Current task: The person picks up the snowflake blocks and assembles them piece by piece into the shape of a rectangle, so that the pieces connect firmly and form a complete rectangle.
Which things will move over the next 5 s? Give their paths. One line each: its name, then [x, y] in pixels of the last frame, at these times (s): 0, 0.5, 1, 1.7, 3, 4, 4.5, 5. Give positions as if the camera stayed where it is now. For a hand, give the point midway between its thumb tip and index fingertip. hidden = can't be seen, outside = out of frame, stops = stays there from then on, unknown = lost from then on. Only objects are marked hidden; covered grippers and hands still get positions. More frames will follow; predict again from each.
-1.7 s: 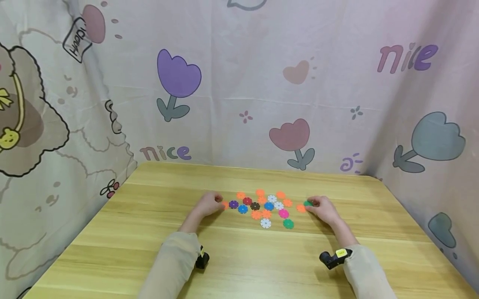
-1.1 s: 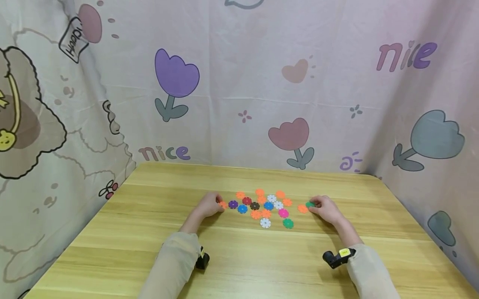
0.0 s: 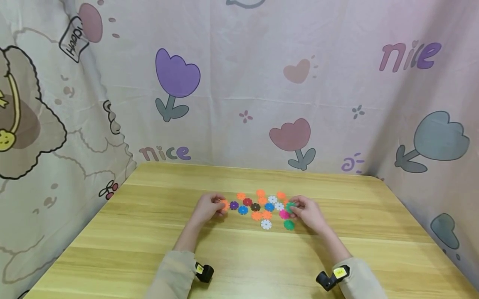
orange snowflake block: [225, 205] [237, 205] [248, 207] [248, 208] [246, 209] [237, 203] stops
green snowflake block: [290, 207] [270, 207] [258, 207] [256, 207] [255, 209] [247, 203] stops
left hand: [220, 205] [233, 205] [243, 206] [244, 209] [249, 212] [239, 206] stops
right hand: [286, 207] [266, 206] [254, 207] [253, 211] [253, 212] [285, 220] [284, 228] [281, 225]

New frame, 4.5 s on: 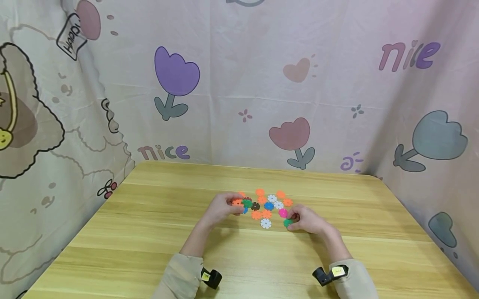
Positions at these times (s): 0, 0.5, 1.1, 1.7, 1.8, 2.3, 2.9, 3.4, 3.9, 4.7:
orange snowflake block: [237, 203] [239, 203] [242, 206] [244, 206] [244, 206] [245, 207] [247, 208] [246, 206] [243, 208] [236, 205]
green snowflake block: [247, 203] [249, 205] [253, 206] [254, 207] [255, 207] [255, 207] [256, 208] [255, 208] [251, 210] [243, 206]
green snowflake block: [287, 223] [285, 219] [269, 207] [265, 206] [265, 206] [264, 207] [263, 206] [263, 205] [258, 209] [252, 206]
left hand: [240, 206] [241, 207] [244, 209] [247, 210] [247, 210] [247, 209] [248, 210] [250, 210] [254, 212] [248, 209]
right hand: [284, 227] [281, 224] [264, 210] [260, 207] [259, 207] [257, 208] [257, 209] [256, 209] [256, 210] [262, 210]

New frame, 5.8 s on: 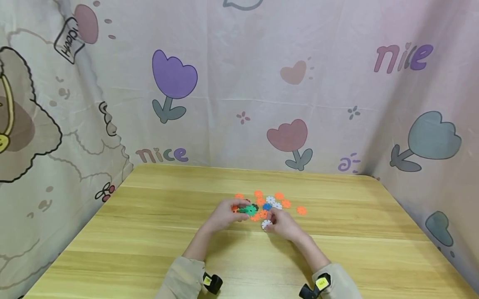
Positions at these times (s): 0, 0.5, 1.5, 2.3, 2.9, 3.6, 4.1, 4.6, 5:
white snowflake block: [266, 224] [263, 211] [261, 210] [259, 210] [259, 213] [258, 212] [258, 213] [257, 211] [256, 210]
right hand: [261, 227] [258, 212] [256, 211] [255, 213] [260, 210] [264, 213] [262, 218] [262, 212] [261, 209]

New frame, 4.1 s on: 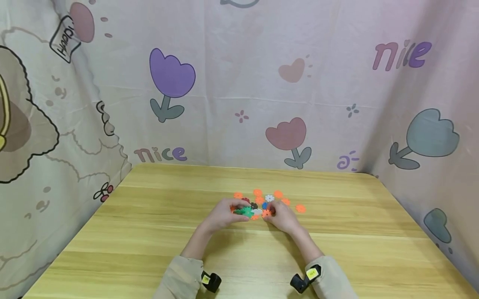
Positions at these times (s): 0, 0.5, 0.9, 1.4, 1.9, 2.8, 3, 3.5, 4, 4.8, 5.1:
white snowflake block: [257, 212] [256, 210] [255, 209] [254, 208] [253, 207] [254, 209] [254, 209] [253, 210] [249, 213] [244, 215] [241, 214]
orange snowflake block: [266, 213] [265, 208] [264, 206] [263, 207] [261, 206] [261, 206] [261, 207] [260, 209] [256, 212] [251, 215] [248, 213]
right hand: [261, 217] [262, 210] [260, 207] [257, 208] [256, 207] [256, 209] [256, 210] [254, 212] [251, 212] [251, 213] [262, 208]

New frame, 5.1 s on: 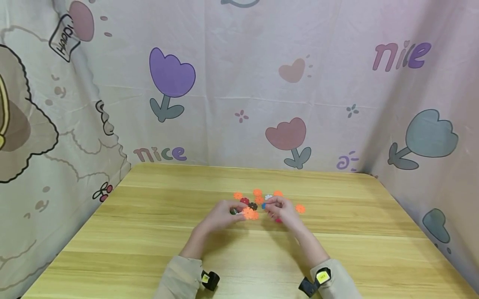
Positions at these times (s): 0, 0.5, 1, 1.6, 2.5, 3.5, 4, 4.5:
green snowflake block: [234, 212] [230, 209] hidden hidden hidden hidden [225, 227] [222, 231]
white snowflake block: [241, 213] [238, 210] hidden hidden hidden hidden [240, 223] [239, 226]
pink snowflake block: [278, 220] [278, 218] [279, 217] [264, 211] [257, 212] [255, 215] stops
right hand: [262, 208] [274, 217] [273, 222] [259, 213] [253, 215] [251, 218] stops

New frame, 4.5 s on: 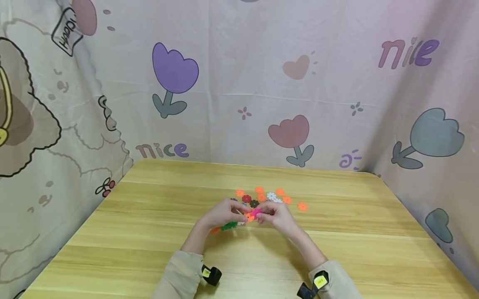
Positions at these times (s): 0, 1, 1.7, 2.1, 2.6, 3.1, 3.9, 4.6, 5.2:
orange snowflake block: [302, 206] [302, 207] [302, 210] [298, 213] [282, 216] [269, 214] [264, 212] stops
right hand: [251, 217] [298, 201] [297, 212] [294, 216] [277, 218] [264, 214] [259, 212] stops

